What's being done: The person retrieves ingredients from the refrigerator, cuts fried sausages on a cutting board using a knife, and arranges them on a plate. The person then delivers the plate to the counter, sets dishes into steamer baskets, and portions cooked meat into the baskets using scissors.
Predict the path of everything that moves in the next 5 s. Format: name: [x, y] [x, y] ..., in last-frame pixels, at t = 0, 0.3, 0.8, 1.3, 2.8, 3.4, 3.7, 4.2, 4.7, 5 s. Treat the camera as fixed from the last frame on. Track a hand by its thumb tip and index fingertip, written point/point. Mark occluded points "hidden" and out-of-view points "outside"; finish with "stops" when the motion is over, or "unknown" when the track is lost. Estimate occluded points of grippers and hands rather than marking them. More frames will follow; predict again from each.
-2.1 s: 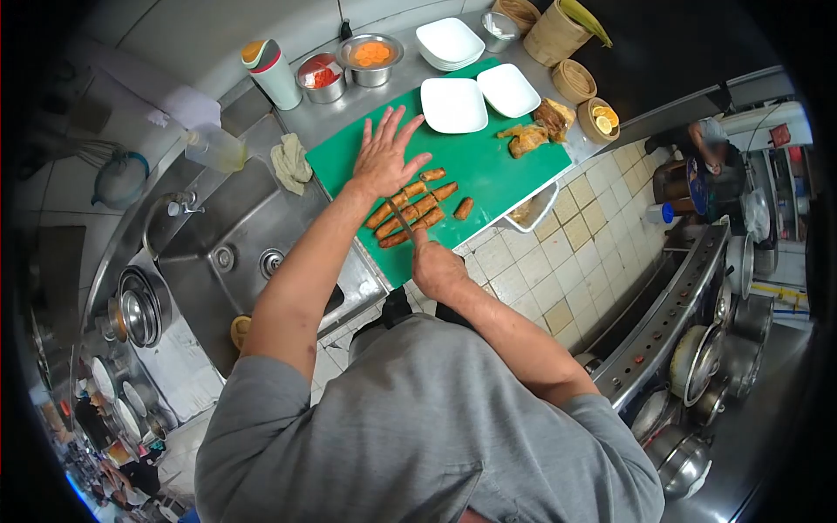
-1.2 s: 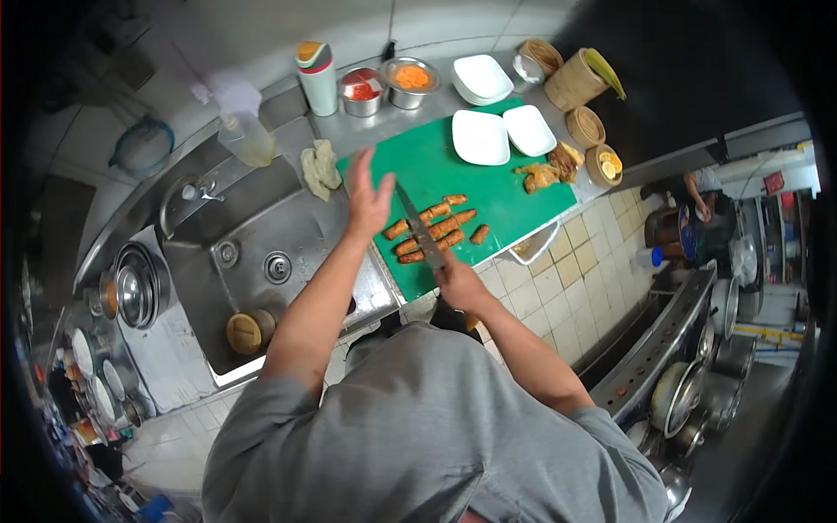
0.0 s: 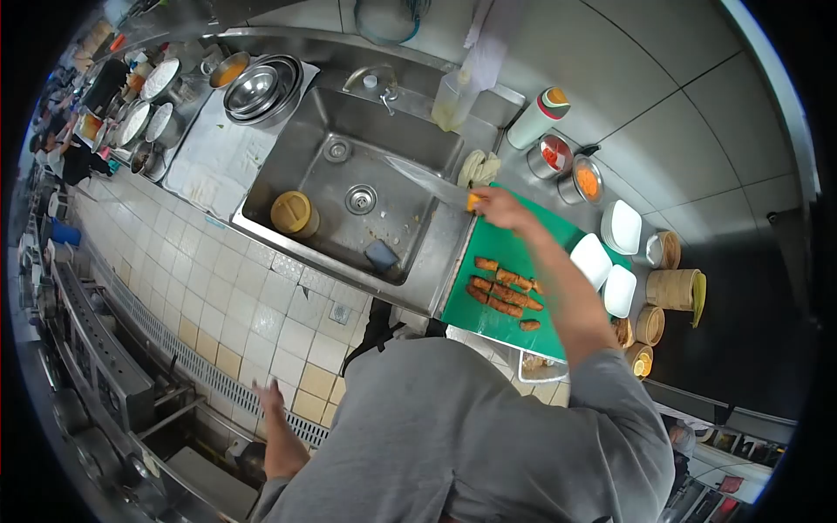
knife with orange handle: [445, 190] [444, 195] [509, 198] [520, 199] stops
bunch of fried sausage pieces: [514, 295] [514, 295] [514, 295] [514, 295] [589, 279] [586, 285] [598, 286] stops
pair of fried sausage pieces: [479, 289] [479, 289] [479, 289] [479, 289] [479, 289] [479, 289] [479, 289] [491, 302] [579, 287] [600, 294]
left hand: [272, 376]/[251, 375] [279, 308]/[258, 288] [272, 374]/[256, 364] [434, 298]/[438, 262] [576, 282]/[589, 263] [568, 287]/[581, 267] [513, 300]/[522, 280] [508, 314]/[517, 305] [576, 284]/[586, 276] [536, 281]/[542, 267]
right hand: [474, 207]/[470, 193] [467, 208]/[463, 194] [548, 207]/[537, 194] [539, 332]/[541, 319] [592, 286]/[598, 270] [588, 294]/[591, 277] [549, 323]/[551, 309] [524, 321]/[528, 310] [593, 296]/[595, 287] [571, 303]/[575, 293]

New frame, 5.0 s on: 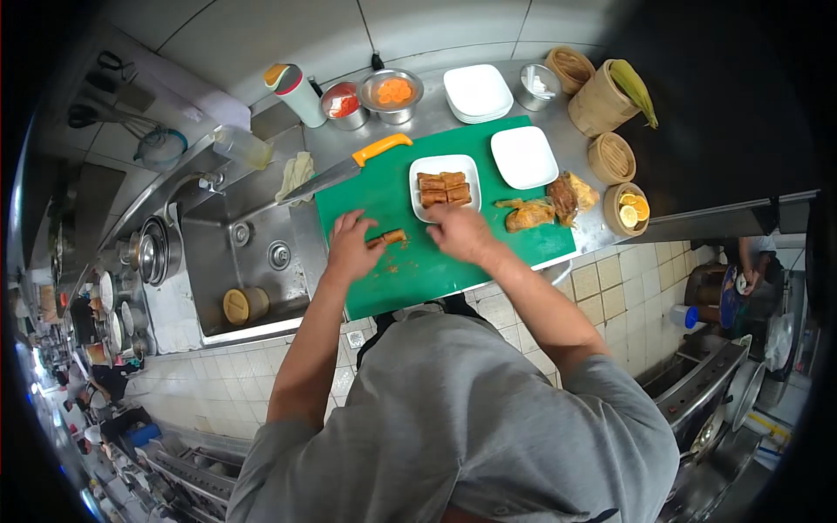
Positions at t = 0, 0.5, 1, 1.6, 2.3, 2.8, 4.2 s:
white square plate: [445, 187] [445, 187] [446, 187] [319, 236] [150, 401] [138, 431] [91, 390]
bunch of fried sausage pieces: [443, 183] [443, 183] [444, 185] [314, 246] [147, 404] [137, 434] [90, 390]
pair of fried sausage pieces: [445, 197] [445, 197] [446, 195] [316, 262] [149, 407] [138, 436] [91, 392]
fried sausage piece: [386, 239] [420, 196] [445, 193] [375, 179] [175, 365] [154, 404] [100, 383]
left hand: [382, 235]/[377, 219] [409, 209]/[406, 192] [291, 306]/[272, 294] [350, 475]/[353, 476] [292, 485]/[290, 484] [248, 483]/[251, 482] [96, 391]/[95, 387]
right hand: [434, 227]/[431, 214] [458, 197]/[456, 183] [473, 218]/[472, 226] [357, 236]/[357, 242] [154, 383]/[159, 385] [141, 417]/[144, 419] [93, 389]/[98, 390]

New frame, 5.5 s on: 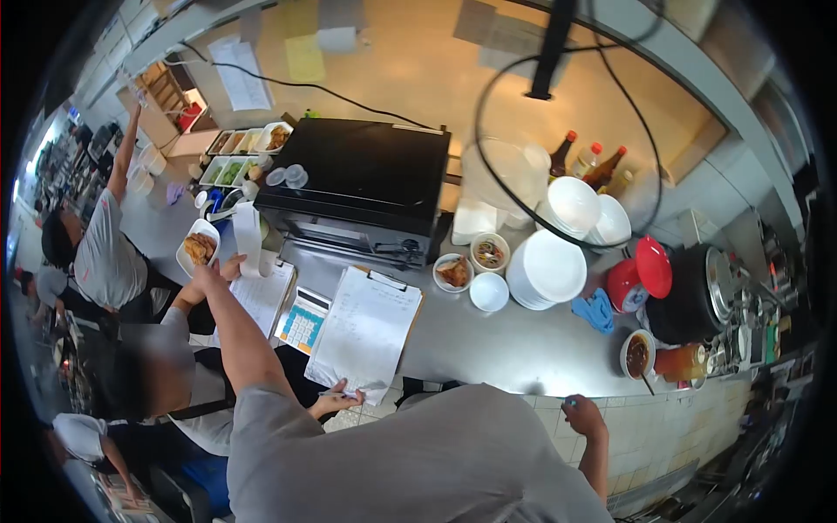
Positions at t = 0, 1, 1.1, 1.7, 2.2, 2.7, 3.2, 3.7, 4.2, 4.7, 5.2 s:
white square plate: [199, 247] [217, 248] [218, 245] [196, 235] [196, 235] [196, 235] [196, 235] [196, 235] hidden hidden hidden
bunch of fried sausage pieces: [199, 246] [217, 249] [218, 247] [195, 237] [195, 237] hidden hidden hidden hidden hidden hidden
pair of fried sausage pieces: [197, 252] [216, 253] [217, 251] [194, 241] [194, 241] hidden hidden hidden hidden hidden hidden
fried sausage piece: [199, 245] [217, 249] [218, 246] [195, 236] [195, 236] hidden hidden hidden hidden hidden hidden
black oven door: [333, 239] [333, 239] [333, 239] [332, 227] [323, 227] [318, 243] [310, 236] [309, 237] [334, 219] [400, 254] hidden
yellow food roll: hidden hidden hidden hidden hidden hidden hidden hidden [489, 316] [558, 358] [562, 379]
left hand: [200, 257]/[200, 252] [209, 255]/[211, 262] [207, 253]/[207, 260] [351, 227]/[352, 194] [341, 247]/[351, 211] [323, 263]/[342, 240] [319, 263]/[339, 240] [320, 263]/[340, 242] [353, 250]/[360, 218] [481, 314]/[494, 296] [549, 365]/[557, 357]
right hand: [565, 403]/[569, 397] [570, 416]/[570, 423] [537, 386]/[541, 389] [410, 271]/[427, 253] [415, 265]/[428, 261] [374, 251]/[369, 251] [319, 214]/[321, 201] [343, 236]/[346, 230] [504, 319]/[506, 302] [595, 436]/[596, 435] outside

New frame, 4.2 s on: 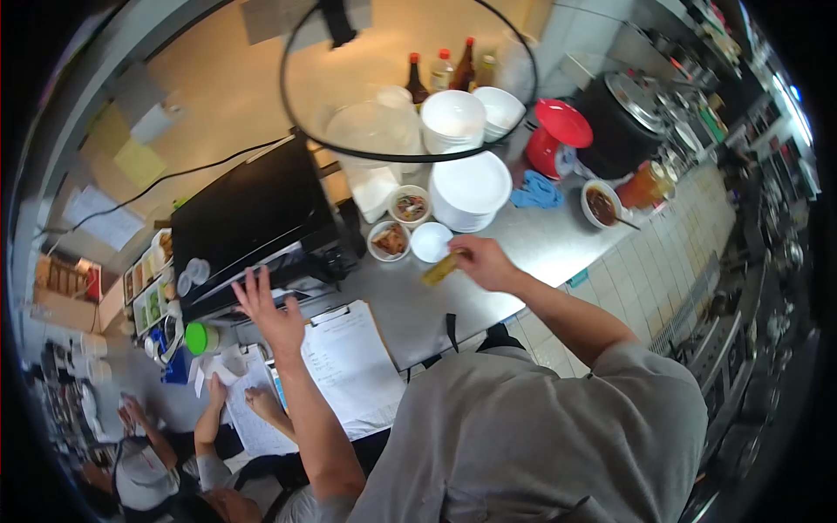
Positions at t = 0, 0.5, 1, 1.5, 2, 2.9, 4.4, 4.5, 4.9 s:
black oven door: [249, 285] [320, 275] hidden hidden hidden hidden hidden hidden hidden
yellow food roll: [441, 268] [531, 259] [549, 272] [693, 306] [735, 350] outside outside outside hidden
left hand: [285, 298]/[269, 266] [434, 271]/[433, 247] [528, 267]/[531, 255] [687, 297]/[685, 296] [740, 349]/[737, 354] [693, 378]/[698, 376] [662, 293]/[657, 290] [659, 282]/[653, 280] [679, 254]/[671, 251]
right hand: [458, 259]/[449, 242] [614, 298]/[614, 295] [581, 442]/[580, 442] [652, 460]/[646, 462] [723, 462]/[723, 459] [698, 517]/[696, 516] [651, 417]/[647, 420] [645, 423]/[645, 425] [683, 378]/[678, 378]

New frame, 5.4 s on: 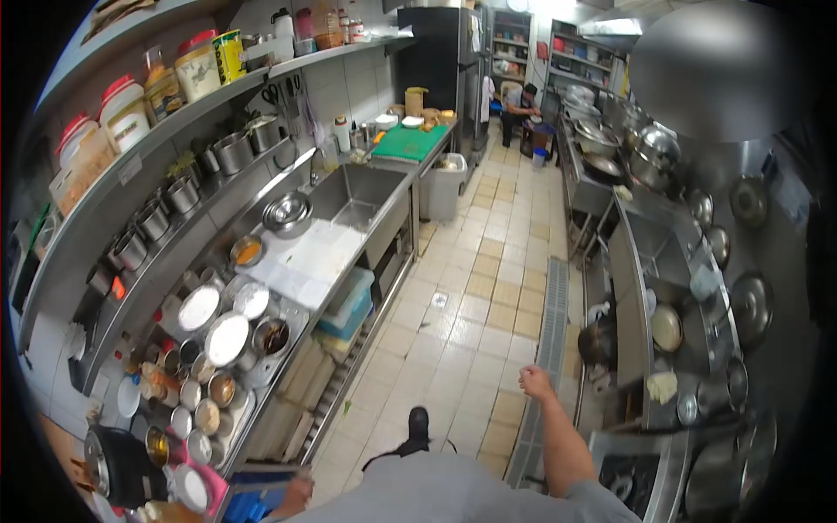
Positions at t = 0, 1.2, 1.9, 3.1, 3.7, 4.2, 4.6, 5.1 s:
knife with orange handle: [375, 140] [375, 140] [380, 142] [424, 133] [398, 164] [397, 158] [391, 140] [390, 138]
left hand: [316, 480]/[311, 479] [415, 156]/[412, 155] [391, 131]/[389, 130] [466, 231]/[469, 235] [430, 218]/[425, 225] [483, 244]/[483, 250] [423, 219]/[420, 223] [452, 178]/[448, 182]
right hand: [523, 371]/[520, 375] [516, 179]/[517, 183] [479, 133]/[479, 135] [437, 129]/[434, 127] [416, 149]/[410, 149] [415, 139]/[406, 144] [410, 128]/[401, 129] [397, 104]/[397, 104]

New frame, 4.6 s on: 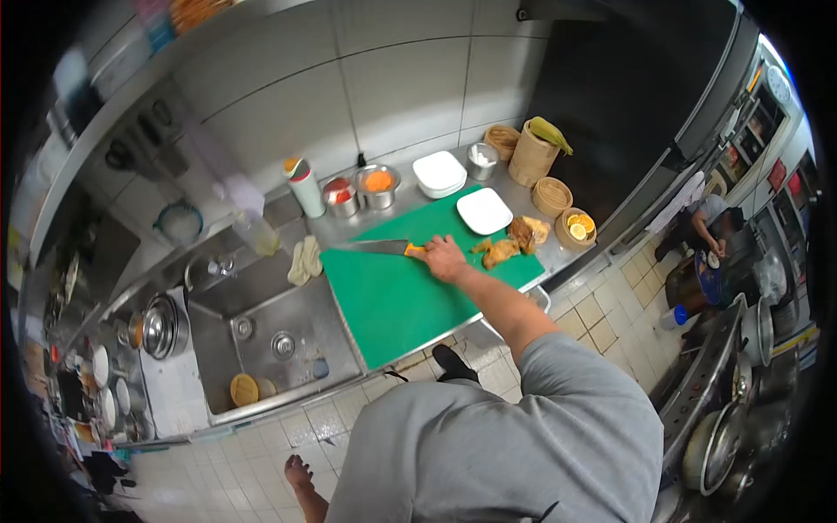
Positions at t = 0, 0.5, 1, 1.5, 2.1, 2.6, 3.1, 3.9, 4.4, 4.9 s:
bamboo steamer basket: [502, 140] [503, 136] [501, 135] [470, 129] [381, 292] [373, 286] [375, 300] stops
bamboo steamer basket: [552, 196] [552, 196] [552, 196] [552, 196] [552, 196] [555, 182] [451, 277] stops
small white dish: hidden hidden hidden hidden hidden hidden outside outside [490, 117] [454, 272]
left hand: [295, 453]/[294, 449] [378, 452]/[372, 445] [390, 462]/[382, 457] [418, 219]/[398, 215] [381, 292]/[359, 284] [401, 299]/[393, 292] [389, 335]/[375, 308] [323, 410]/[287, 408] unknown
right hand: [432, 258]/[413, 249] [496, 140]/[498, 139] [498, 138]/[498, 139] [488, 150]/[485, 142] [553, 198]/[555, 192] [559, 197]/[559, 186] [465, 288]/[462, 281] outside unknown

